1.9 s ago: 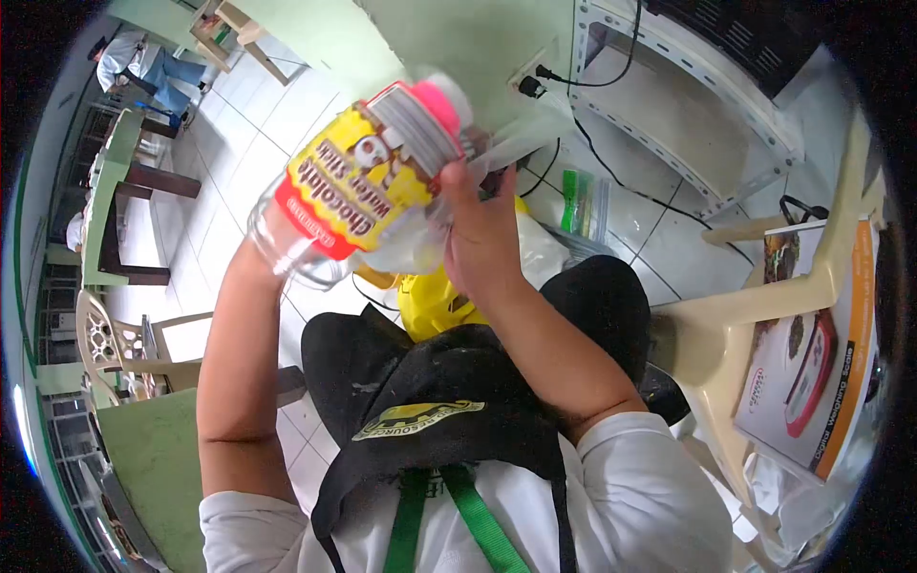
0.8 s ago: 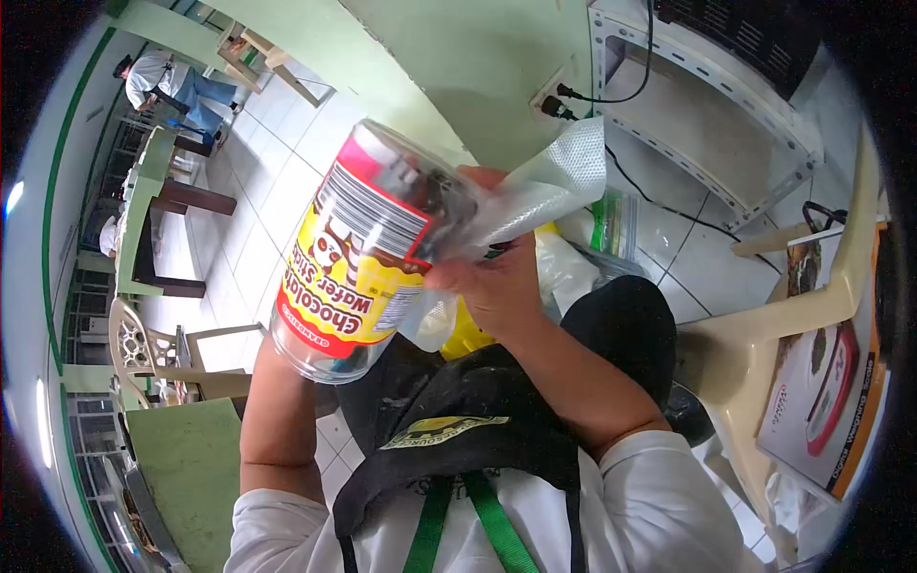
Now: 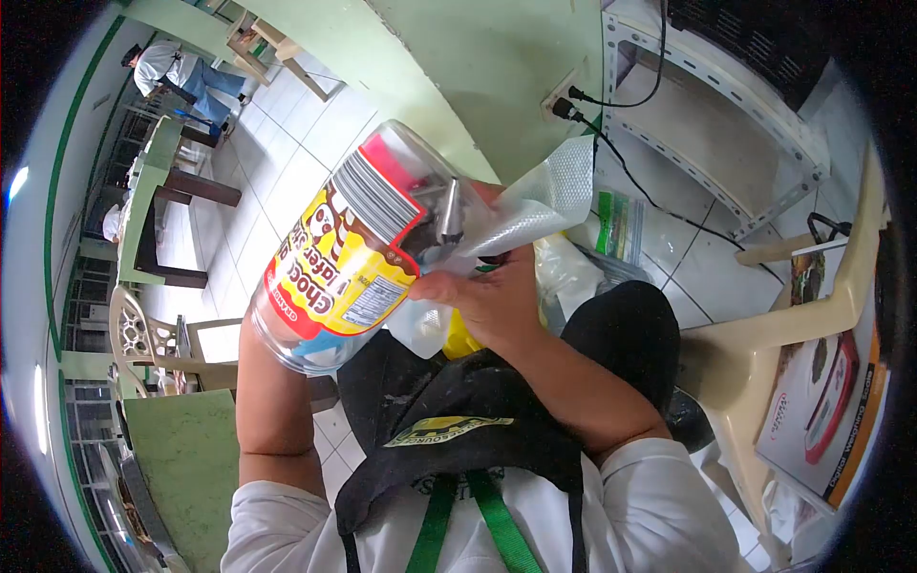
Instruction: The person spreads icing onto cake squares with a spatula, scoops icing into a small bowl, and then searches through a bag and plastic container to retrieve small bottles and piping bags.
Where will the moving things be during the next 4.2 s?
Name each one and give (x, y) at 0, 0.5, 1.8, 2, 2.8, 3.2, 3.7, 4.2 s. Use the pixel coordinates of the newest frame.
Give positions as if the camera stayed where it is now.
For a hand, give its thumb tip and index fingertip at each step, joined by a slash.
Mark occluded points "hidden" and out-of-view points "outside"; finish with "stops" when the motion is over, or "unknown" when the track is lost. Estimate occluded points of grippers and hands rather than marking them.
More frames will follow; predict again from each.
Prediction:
clear chocolate wafer stick jar: (365, 248) (363, 251) (359, 234) (361, 225) (382, 227) (397, 245) (438, 260) (446, 251)
translucent plastic piping bag: (504, 226) (493, 223) (449, 294) (447, 294) (430, 307) (457, 303) (500, 282) (501, 282)
small metal piping tip: hidden hidden hidden hidden hidden (334, 234) (342, 236) (360, 247)
left hand: (378, 333)/(399, 274) (367, 334)/(390, 284) (340, 274)/(365, 248) (336, 244)/(350, 229) (339, 233)/(355, 226) (319, 238)/(349, 226) (325, 243)/(344, 196) (349, 244)/(359, 221)
right hand: (406, 295)/(448, 184) (419, 289)/(456, 186) (465, 231)/(447, 177) (487, 212)/(435, 191) (463, 234)/(397, 239) (475, 222)/(414, 221) (486, 217)/(423, 226) (496, 214)/(438, 215)

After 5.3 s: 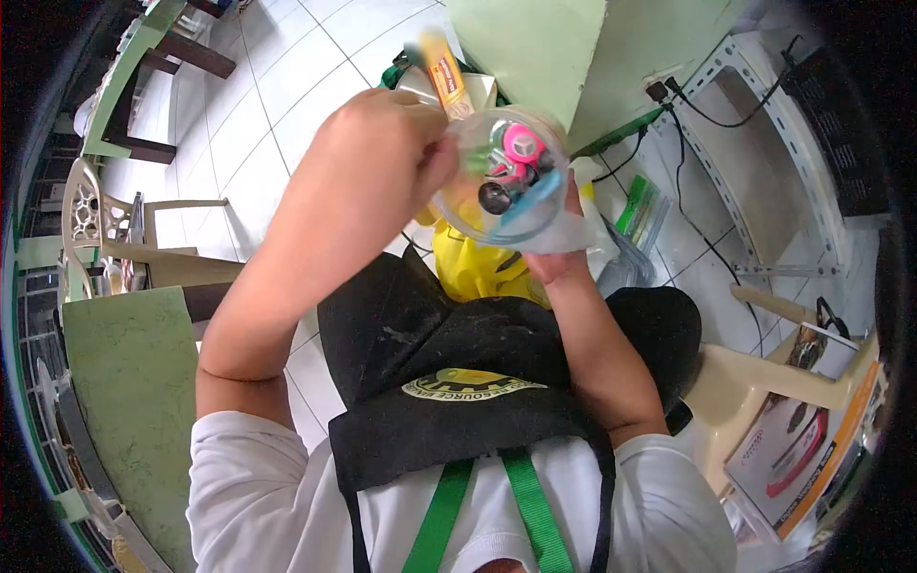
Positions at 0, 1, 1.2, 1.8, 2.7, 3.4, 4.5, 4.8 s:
clear chocolate wafer stick jar: (502, 175) (433, 186) (419, 176) hidden hidden hidden hidden hidden
translucent plastic piping bag: (562, 233) (521, 219) (509, 206) (395, 175) hidden outside outside outside
small food coloring bottles: hidden (588, 181) (582, 175) (495, 184) outside outside outside hidden
left hand: (450, 140)/(426, 146) (428, 157)/(414, 168) (441, 186)/(467, 186) (343, 170)/(361, 170) outside outside outside outside
right hand: (576, 172)/(538, 155) (535, 185)/(550, 176) (533, 172)/(541, 168) (461, 180)/(485, 186) outside unknown

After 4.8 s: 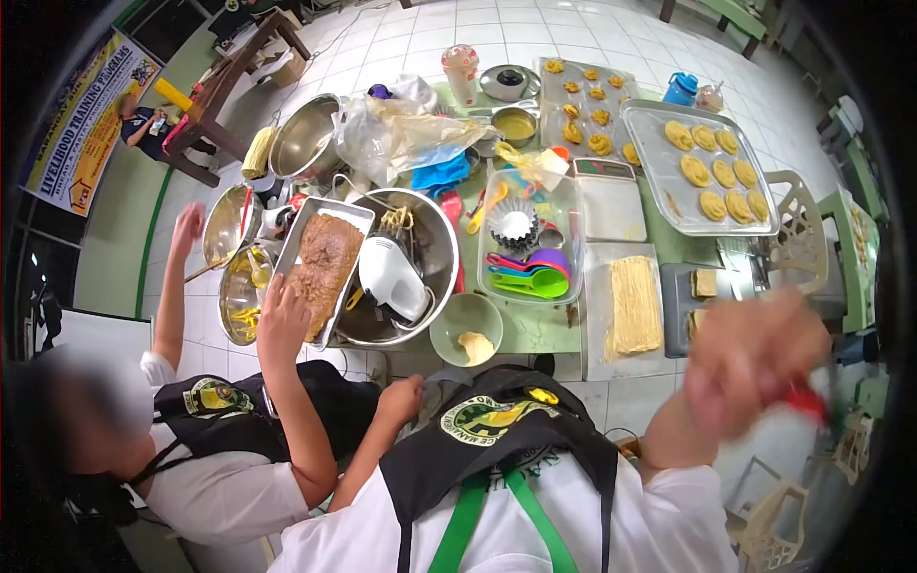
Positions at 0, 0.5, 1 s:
small food coloring bottles: (805, 401) (649, 213) (514, 129)
right hand: (726, 344)/(744, 358) (802, 413)/(810, 381) (497, 144)/(498, 135)

